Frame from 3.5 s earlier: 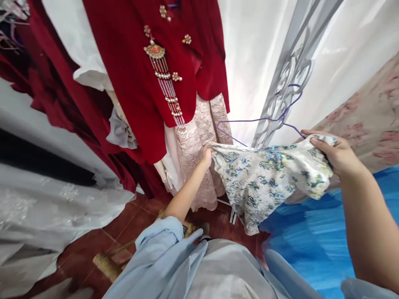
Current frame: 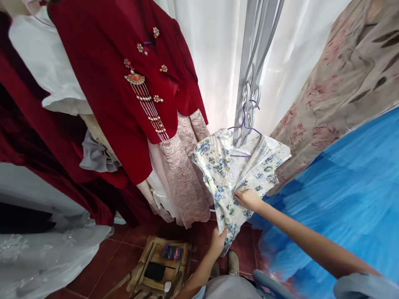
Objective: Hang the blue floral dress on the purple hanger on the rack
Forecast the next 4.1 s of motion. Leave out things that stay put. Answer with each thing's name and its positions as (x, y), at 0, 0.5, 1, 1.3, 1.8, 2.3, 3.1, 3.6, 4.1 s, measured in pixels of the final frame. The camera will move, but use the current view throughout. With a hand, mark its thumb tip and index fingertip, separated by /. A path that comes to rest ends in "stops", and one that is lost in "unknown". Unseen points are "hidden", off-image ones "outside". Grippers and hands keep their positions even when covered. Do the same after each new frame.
blue floral dress: (238, 184) (238, 178) (241, 180) (246, 174) (246, 171) (243, 170) (247, 182) (263, 230) (252, 189)
right hand: (236, 196)/(238, 198) (242, 135)/(246, 139) (249, 129)/(250, 132) (245, 140)/(249, 142) (244, 146)/(243, 147) (237, 186)/(238, 190) (227, 206)/(227, 205) (270, 231)/(273, 231) (286, 145)/(289, 147)

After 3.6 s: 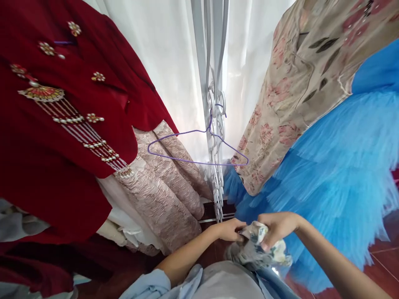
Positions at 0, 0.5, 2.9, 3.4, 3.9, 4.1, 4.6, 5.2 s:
blue floral dress: (257, 248) (237, 205) (207, 196) (222, 186) (222, 185) (218, 187) (222, 189) (224, 192)
purple wire hanger: (203, 145) (203, 145) hidden (228, 146) stops
left hand: (246, 245)/(249, 240) (205, 211)/(197, 221) unknown
right hand: (265, 255)/(267, 249) (259, 149)/(262, 150) (231, 215)/(229, 216) (220, 203)/(223, 206) (223, 201)/(225, 207) (220, 167)/(220, 173) (221, 137)/(221, 142) (223, 154)/(223, 163)

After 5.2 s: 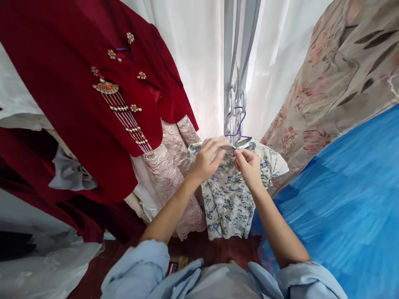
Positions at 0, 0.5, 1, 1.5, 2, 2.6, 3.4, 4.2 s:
blue floral dress: (232, 187) (232, 179) (226, 178) (225, 179) (219, 195) (243, 238) (262, 215) (235, 210)
left hand: (221, 153)/(223, 153) (240, 151)/(242, 153) (245, 142)/(240, 147) (218, 123)/(213, 129) (205, 160)/(207, 167) (247, 231)/(248, 221) (199, 205)/(198, 206) (205, 156)/(208, 152)
right hand: (236, 151)/(235, 160) (233, 153)/(236, 164) (234, 149)/(235, 160) (221, 199)/(221, 204) (205, 198)/(209, 184) (246, 219)/(242, 221) (296, 198)/(295, 197) (276, 212)/(272, 211)

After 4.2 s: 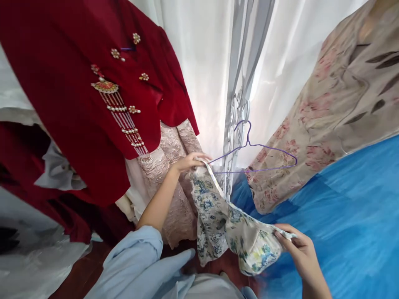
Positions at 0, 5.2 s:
blue floral dress: (231, 226) (228, 195)
left hand: (205, 163)/(208, 159) (211, 216)/(213, 219)
right hand: (275, 233)/(270, 230) (233, 146)/(230, 153)

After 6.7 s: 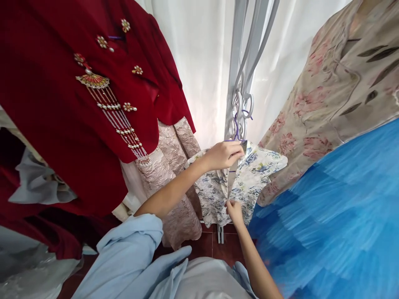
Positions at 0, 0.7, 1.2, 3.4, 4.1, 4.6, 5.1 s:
blue floral dress: (234, 181) (232, 189) (257, 241) hidden (227, 199) (231, 189) (231, 190)
purple wire hanger: (237, 140) (237, 140) (237, 140) hidden (242, 148) stops
left hand: (243, 154)/(241, 160) (207, 157)/(209, 169) (248, 241)/(243, 238) unknown
right hand: (226, 198)/(226, 207) (213, 208)/(215, 195) unknown

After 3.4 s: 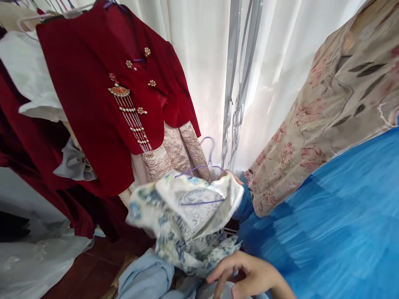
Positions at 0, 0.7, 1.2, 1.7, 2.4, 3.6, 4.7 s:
blue floral dress: hidden (218, 201) (226, 193) (224, 192) (228, 192) (212, 214) (250, 248)
right hand: outside/(205, 282) (219, 236)/(217, 237) (211, 213)/(213, 219) (223, 185)/(221, 191) (230, 156)/(229, 167) (203, 208)/(206, 195) (281, 228)/(280, 231)

